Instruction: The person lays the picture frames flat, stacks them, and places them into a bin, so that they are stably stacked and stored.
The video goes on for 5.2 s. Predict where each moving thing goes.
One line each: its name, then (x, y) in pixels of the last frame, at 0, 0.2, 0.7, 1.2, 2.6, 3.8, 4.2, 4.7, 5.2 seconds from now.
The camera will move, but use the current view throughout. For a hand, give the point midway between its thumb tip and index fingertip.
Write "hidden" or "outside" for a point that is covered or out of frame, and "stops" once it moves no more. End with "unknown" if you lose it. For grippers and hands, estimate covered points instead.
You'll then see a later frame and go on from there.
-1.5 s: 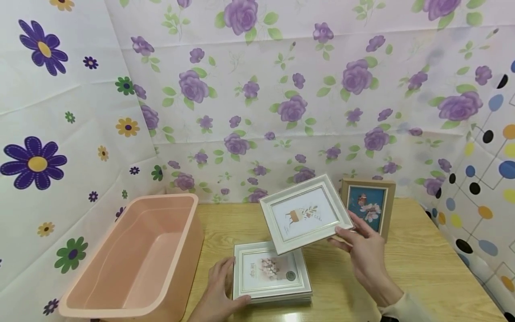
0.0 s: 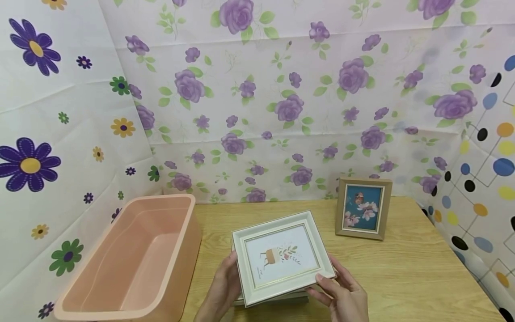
white picture frame with deer print: (282, 257) (285, 258) (286, 259) (279, 259) (271, 257) (269, 261) stops
left hand: (243, 244) (240, 244) (243, 252) (246, 267) (242, 267) (239, 267) (236, 269) stops
right hand: (318, 262) (317, 261) (317, 262) (308, 266) (293, 268) (292, 270) (308, 263) (361, 221) (376, 188)

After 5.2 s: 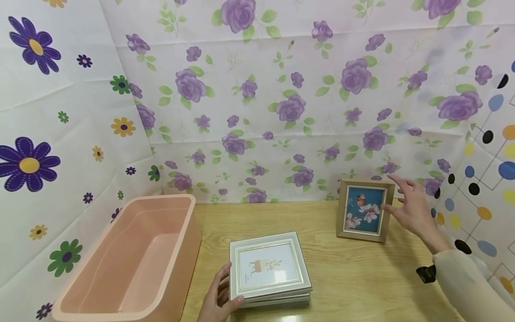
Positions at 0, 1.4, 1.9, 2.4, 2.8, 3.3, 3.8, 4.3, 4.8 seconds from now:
tan picture frame with blue floral print: (365, 210) (359, 210) (356, 212) (349, 218) (332, 233) (304, 253) (301, 253) (295, 253) (281, 253)
left hand: (236, 273) (236, 273) (237, 274) (237, 272) (235, 267) (257, 249) (251, 250) (259, 264) (247, 261)
right hand: (378, 189) (374, 193) (378, 201) (373, 213) (365, 234) (340, 253) (334, 251) (324, 250) (306, 254)

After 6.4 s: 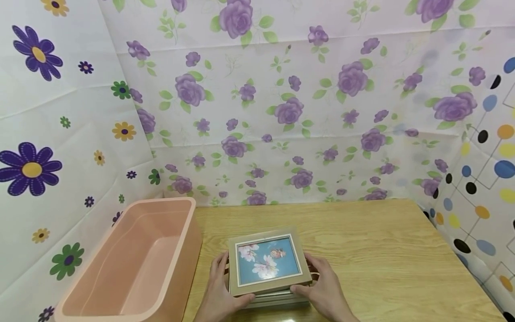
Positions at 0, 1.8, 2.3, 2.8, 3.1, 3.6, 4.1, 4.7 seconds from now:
pink plastic bin: (138, 263) (138, 263) (148, 258) (163, 251) (189, 227) (235, 210) (271, 207) (302, 201)
right hand: (292, 267) (301, 268) (300, 267) (300, 267) (300, 267) stops

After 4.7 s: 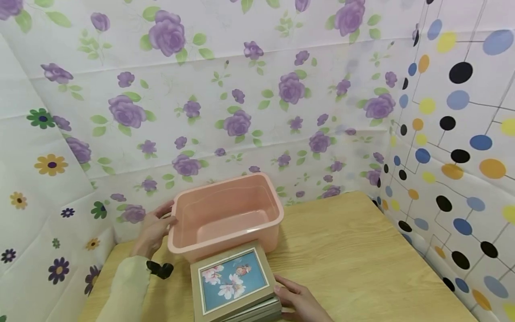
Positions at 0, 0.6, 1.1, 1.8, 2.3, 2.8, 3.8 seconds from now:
tan picture frame with blue floral print: (233, 281) (233, 281) (233, 281) (238, 279) (245, 288) (242, 267) (219, 183)
stack of white picture frames: (256, 317) (256, 317) (256, 317) outside outside outside (222, 222)
pink plastic bin: (226, 218) (203, 221) stops
right hand: (270, 277) (270, 275) (271, 268) (269, 272) (282, 274) (287, 252) (254, 178)

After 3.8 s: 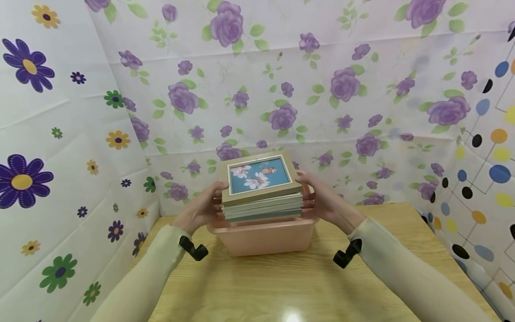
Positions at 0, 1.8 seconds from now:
tan picture frame with blue floral print: (259, 175) (260, 203)
left hand: (221, 191) (237, 210)
right hand: (294, 175) (282, 202)

